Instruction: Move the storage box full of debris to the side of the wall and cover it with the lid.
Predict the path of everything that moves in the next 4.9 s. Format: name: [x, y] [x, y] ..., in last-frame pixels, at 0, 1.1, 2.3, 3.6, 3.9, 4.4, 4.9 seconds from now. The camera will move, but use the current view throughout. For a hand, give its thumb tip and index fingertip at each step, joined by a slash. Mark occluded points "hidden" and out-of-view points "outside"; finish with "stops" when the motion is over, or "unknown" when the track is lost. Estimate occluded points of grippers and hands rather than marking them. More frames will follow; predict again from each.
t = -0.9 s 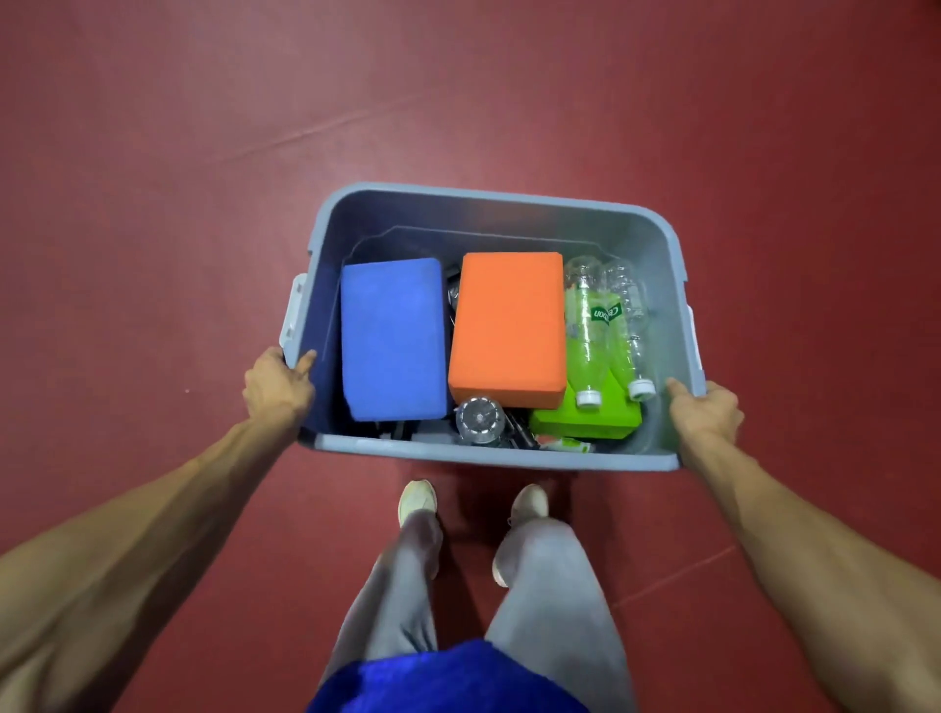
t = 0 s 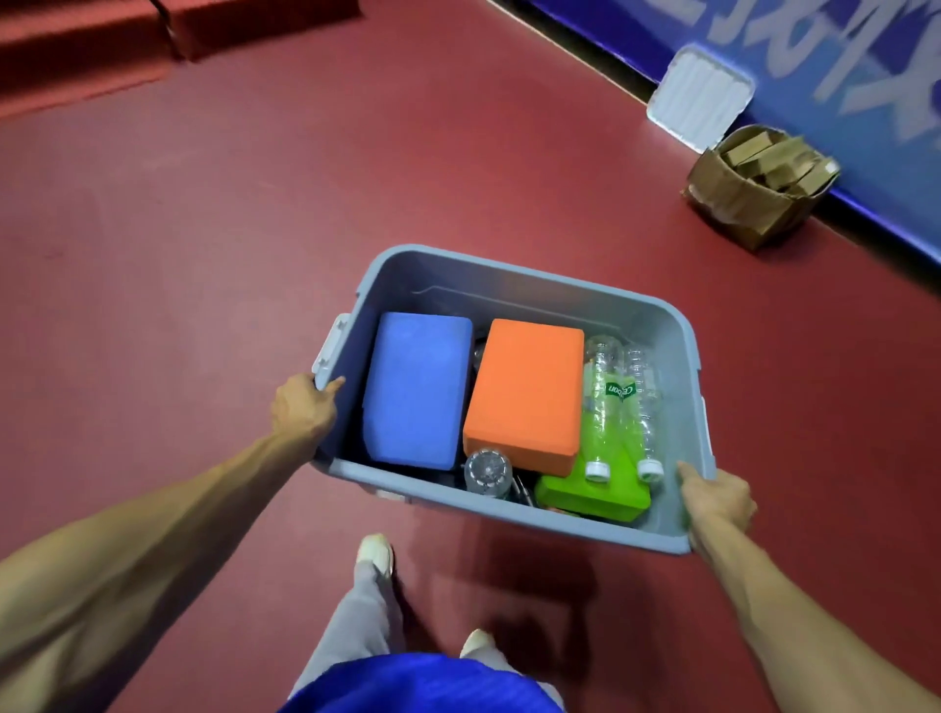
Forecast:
grey-blue plastic storage box: [512, 400] [575, 91] [654, 5] [667, 108] [662, 116] stops
left hand: [338, 380]/[325, 395] [492, 37]/[481, 49] outside [631, 75]/[626, 79] [628, 83]/[622, 87] [675, 57]/[673, 60] [708, 44]/[709, 46]
right hand: [677, 465]/[692, 478] [656, 109]/[663, 126] [702, 11]/[705, 29] [700, 115]/[698, 127] [691, 125]/[691, 135] [725, 76]/[730, 79] [733, 57]/[738, 59]

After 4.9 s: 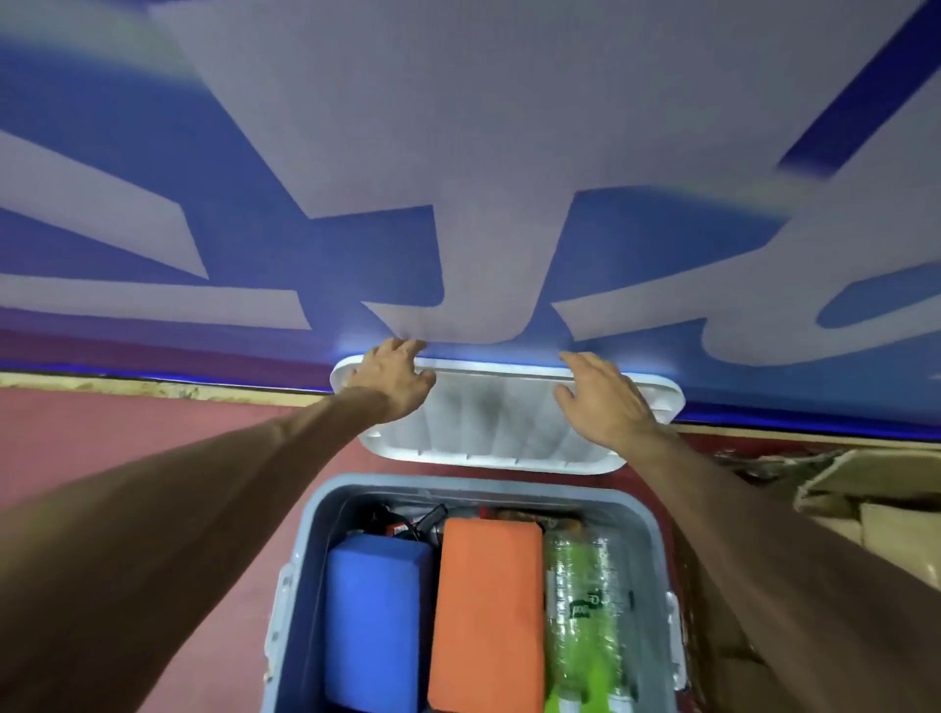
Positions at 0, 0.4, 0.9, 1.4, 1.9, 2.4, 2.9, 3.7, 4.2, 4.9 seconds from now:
white ribbed plastic lid: [503, 413] [508, 439] [508, 465] [506, 571] [481, 619] [471, 640] stops
left hand: [425, 367]/[421, 339] [418, 408]/[410, 407] [410, 468]/[403, 452] outside/[375, 681] outside outside/[280, 700] [301, 644]/[249, 610] [351, 641]/[329, 570] outside/[560, 611] outside/[559, 611]
right hand: [560, 381]/[564, 347] [516, 417]/[521, 409] [528, 477]/[527, 457] outside/[543, 691] outside outside [359, 654]/[353, 609] [432, 655]/[432, 613] [638, 653]/[678, 648] [659, 669]/[672, 649]

